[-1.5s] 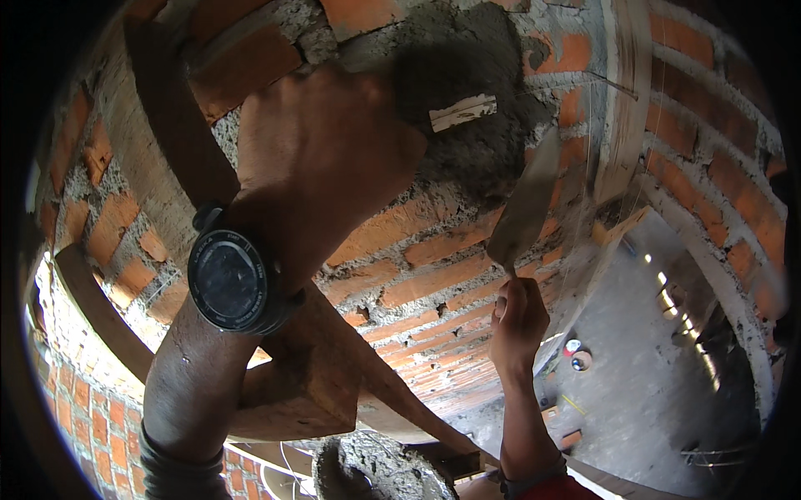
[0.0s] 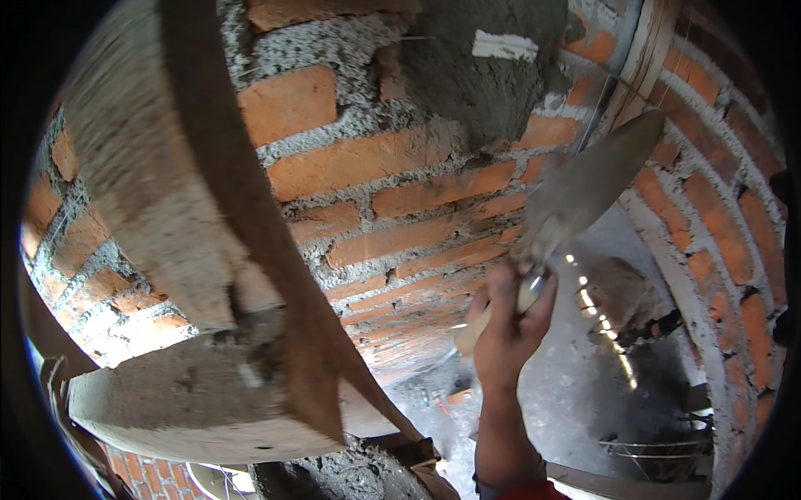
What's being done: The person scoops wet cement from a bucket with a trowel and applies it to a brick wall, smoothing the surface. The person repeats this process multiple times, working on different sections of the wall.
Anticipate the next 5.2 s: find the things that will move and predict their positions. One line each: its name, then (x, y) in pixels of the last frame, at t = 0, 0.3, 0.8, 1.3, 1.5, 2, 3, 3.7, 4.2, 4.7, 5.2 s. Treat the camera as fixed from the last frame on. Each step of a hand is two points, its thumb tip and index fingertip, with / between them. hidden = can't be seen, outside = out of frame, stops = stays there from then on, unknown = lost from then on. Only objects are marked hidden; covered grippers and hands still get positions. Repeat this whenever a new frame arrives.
steel trowel with wooden handle: (576, 200) (448, 330) (415, 366) (424, 353) (474, 355) outside (260, 487) (271, 482) (260, 488) (264, 481) (267, 479)
right hand: (500, 276)/(511, 267) (437, 381)/(441, 372) (409, 396)/(409, 398) (423, 363)/(419, 371) (470, 368)/(465, 379) outside outside (285, 487)/(302, 492) outside/(284, 489) outside/(311, 491) (303, 495)/(310, 481)

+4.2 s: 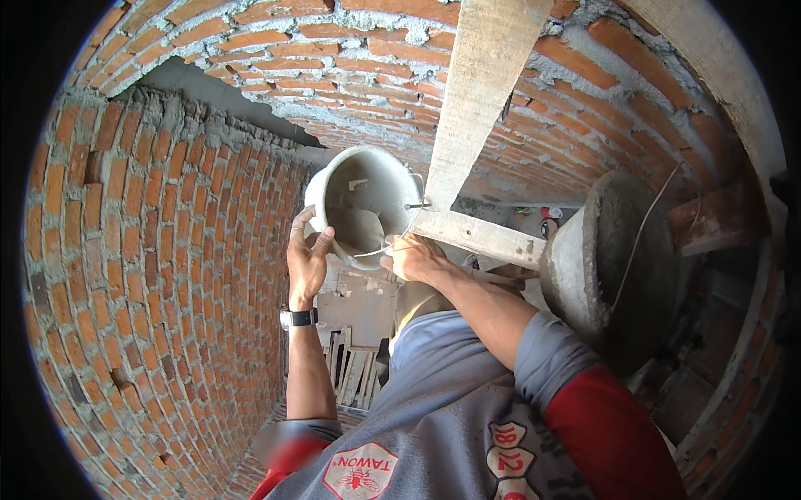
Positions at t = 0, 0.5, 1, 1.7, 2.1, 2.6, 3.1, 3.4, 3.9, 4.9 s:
steel trowel with wooden handle: (364, 234) (372, 227) (373, 226) (359, 227) (360, 221) (394, 250) (461, 330) (682, 326) hidden (556, 331)
left hand: (330, 228)/(318, 210) (325, 222)/(315, 204) (323, 221)/(313, 205) (317, 216)/(309, 207) (317, 217)/(310, 208) (283, 133)/(270, 119) unknown
right hand: (384, 261)/(393, 245) (407, 266)/(421, 260) (415, 262)/(425, 247) (388, 259)/(396, 250) (386, 255)/(394, 245) (429, 286)/(440, 279) (518, 393)/(526, 384) (635, 462)/(618, 446) unknown

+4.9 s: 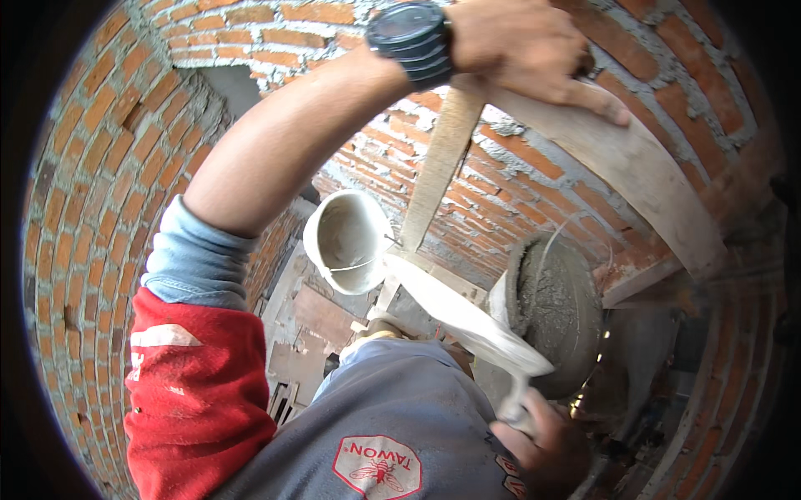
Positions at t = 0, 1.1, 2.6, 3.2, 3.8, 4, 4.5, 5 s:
steel trowel with wooden handle: (482, 331) (345, 269) (382, 312) (714, 434) (649, 289) (686, 282) (706, 275) (726, 249)
left hand: (607, 108)/(526, 65) (595, 102)/(565, 66) (597, 108)/(589, 91) (593, 101)/(537, 62) (577, 89)/(524, 56) (625, 57)/(578, 37) (687, 95)/(699, 83) (665, 69)/(682, 69)
right hand: (499, 427)/(512, 408) (352, 299)/(359, 299) (409, 349)/(420, 354) (632, 483)/(638, 460) (609, 315)/(620, 312) (637, 309)/(630, 312) (681, 321)/(677, 321) (695, 266)/(685, 265)

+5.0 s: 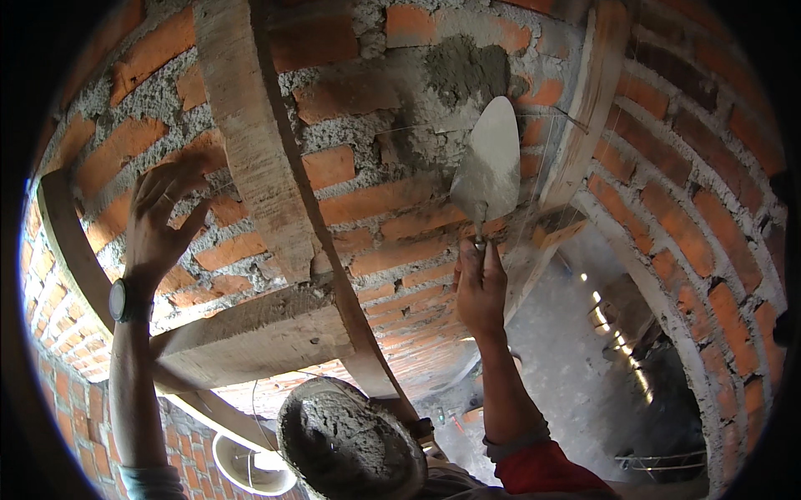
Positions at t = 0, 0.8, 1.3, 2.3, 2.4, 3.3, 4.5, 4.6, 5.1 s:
steel trowel with wooden handle: (488, 175) (471, 196) (461, 187) (500, 188) (500, 225) (467, 177) (435, 182) (440, 182) (458, 188)
left hand: (199, 200)/(197, 183) (196, 193)/(197, 182) (190, 186)/(194, 172) (196, 201)/(197, 192) (196, 200)/(194, 190) (201, 202)/(202, 195) (203, 200)/(201, 193) (202, 201)/(200, 193) (186, 186)/(187, 173)
right hand: (466, 246)/(461, 255) (424, 251)/(413, 261) (407, 245)/(400, 259) (469, 259)/(488, 250) (452, 289)/(457, 287) (453, 260)/(447, 269) (442, 263)/(441, 270) (441, 268)/(439, 278) (454, 261)/(452, 272)

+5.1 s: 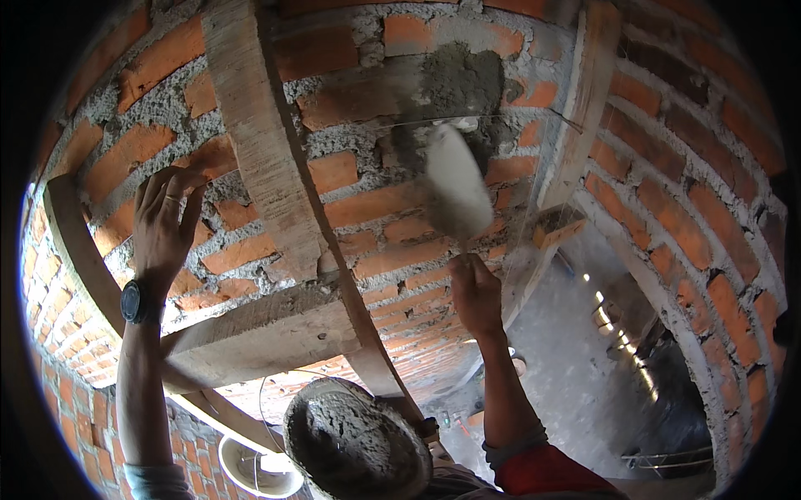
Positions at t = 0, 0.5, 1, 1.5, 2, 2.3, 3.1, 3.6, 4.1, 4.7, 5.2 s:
steel trowel with wooden handle: (457, 190) (462, 188) (470, 184) (435, 200) (463, 185) (452, 182) (479, 198) (479, 206) (441, 145) (480, 130) (495, 121)
left hand: (193, 191)/(194, 178) (190, 190)/(192, 175) (190, 191)/(192, 179) (199, 205)/(199, 195) (197, 201)/(194, 196) (187, 194)/(187, 182) (201, 204)/(196, 193) (194, 206)/(188, 199) stops
right hand: (455, 261)/(453, 272) (451, 261)/(450, 271) (455, 252)/(457, 255) (440, 260)/(437, 265) (467, 247)/(458, 253) (476, 239)/(471, 241) (479, 253)/(472, 265) (475, 261)/(469, 275) (478, 202)/(485, 208) (513, 181)/(518, 183) (517, 173)/(511, 184)

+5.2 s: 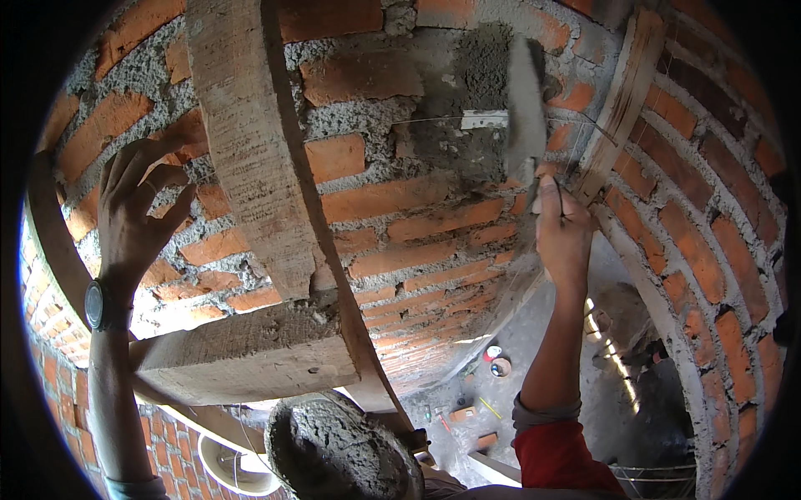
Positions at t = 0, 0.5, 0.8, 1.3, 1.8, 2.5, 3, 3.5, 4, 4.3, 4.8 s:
steel trowel with wooden handle: (526, 119) (440, 155) (570, 113) (526, 295) (485, 277) (400, 239) (481, 177) (580, 344) (582, 149) (580, 90) (576, 88)
right hand: (545, 180)/(534, 190) (498, 204)/(506, 204) (577, 171)/(571, 197) (482, 329)/(481, 327) (458, 319)/(462, 319) (434, 281)/(443, 273) (471, 246)/(478, 253) (497, 310)/(504, 302) (470, 193)/(496, 191) (461, 134)/(508, 126) (456, 136)/(505, 129)

